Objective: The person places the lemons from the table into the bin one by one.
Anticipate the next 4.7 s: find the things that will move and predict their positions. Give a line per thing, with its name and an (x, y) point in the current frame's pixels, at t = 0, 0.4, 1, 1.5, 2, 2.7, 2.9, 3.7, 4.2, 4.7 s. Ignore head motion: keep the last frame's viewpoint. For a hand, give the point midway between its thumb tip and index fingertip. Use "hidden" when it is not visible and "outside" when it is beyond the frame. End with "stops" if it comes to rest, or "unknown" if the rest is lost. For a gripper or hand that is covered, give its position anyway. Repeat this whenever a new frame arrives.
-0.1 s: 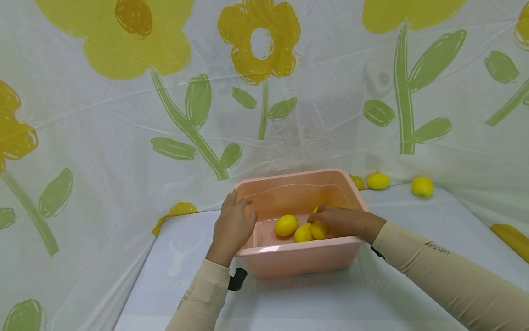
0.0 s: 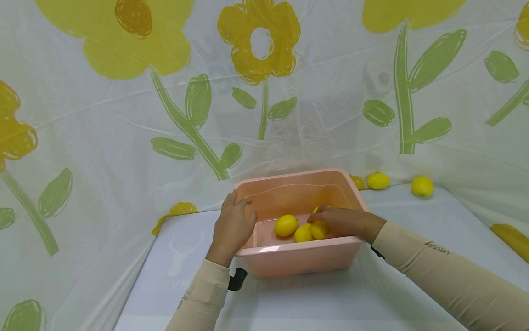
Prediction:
right hand: (313, 235) (311, 235) (311, 228) (313, 238) (313, 238) (309, 217) (316, 202) (373, 196) (383, 197) (380, 194)

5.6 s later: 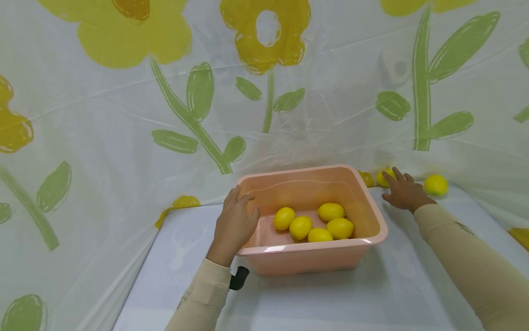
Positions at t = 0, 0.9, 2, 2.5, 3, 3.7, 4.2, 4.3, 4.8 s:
yellow lemon: (388, 177) (388, 178) (398, 188) (401, 199) (398, 205) (400, 215) (401, 208) (403, 205) (382, 194)
right hand: (383, 185) (383, 185) (392, 187) (395, 198) (394, 205) (394, 214) (395, 206) (396, 203) (376, 192)

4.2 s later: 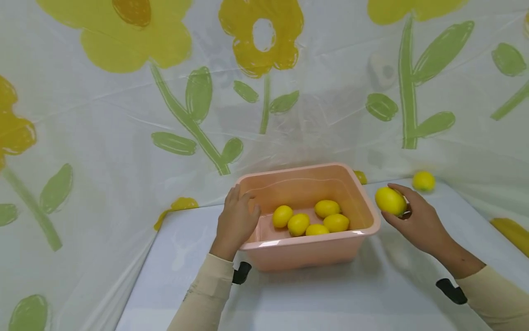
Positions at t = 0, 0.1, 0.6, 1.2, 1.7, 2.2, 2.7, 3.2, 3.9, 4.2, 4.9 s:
yellow lemon: (390, 200) (392, 197) (371, 187) (344, 186) (327, 182) (319, 188) (321, 205) (323, 210) (326, 218) stops
right hand: (385, 200) (386, 197) (367, 186) (338, 187) (320, 185) (311, 190) (315, 208) unknown

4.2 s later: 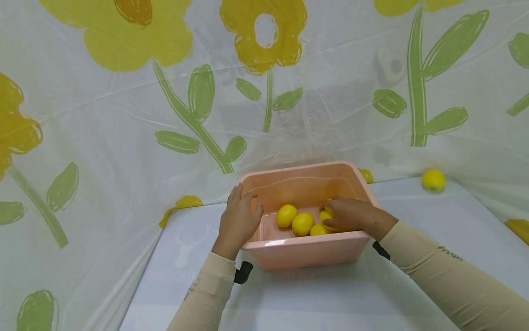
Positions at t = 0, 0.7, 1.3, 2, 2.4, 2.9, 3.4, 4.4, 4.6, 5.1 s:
right hand: (320, 220) (321, 221) (318, 209) (328, 185) (362, 173) (398, 176) (418, 183) (430, 189) (429, 188) (426, 183)

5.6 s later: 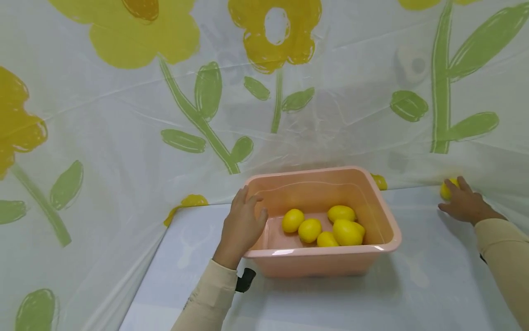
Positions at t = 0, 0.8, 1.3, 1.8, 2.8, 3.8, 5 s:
yellow lemon: (451, 189) (451, 201) (447, 213) (446, 216) (411, 202) (335, 204) (339, 222)
right hand: (446, 193) (449, 201) (441, 214) (437, 216) (401, 207) (325, 209) (331, 226)

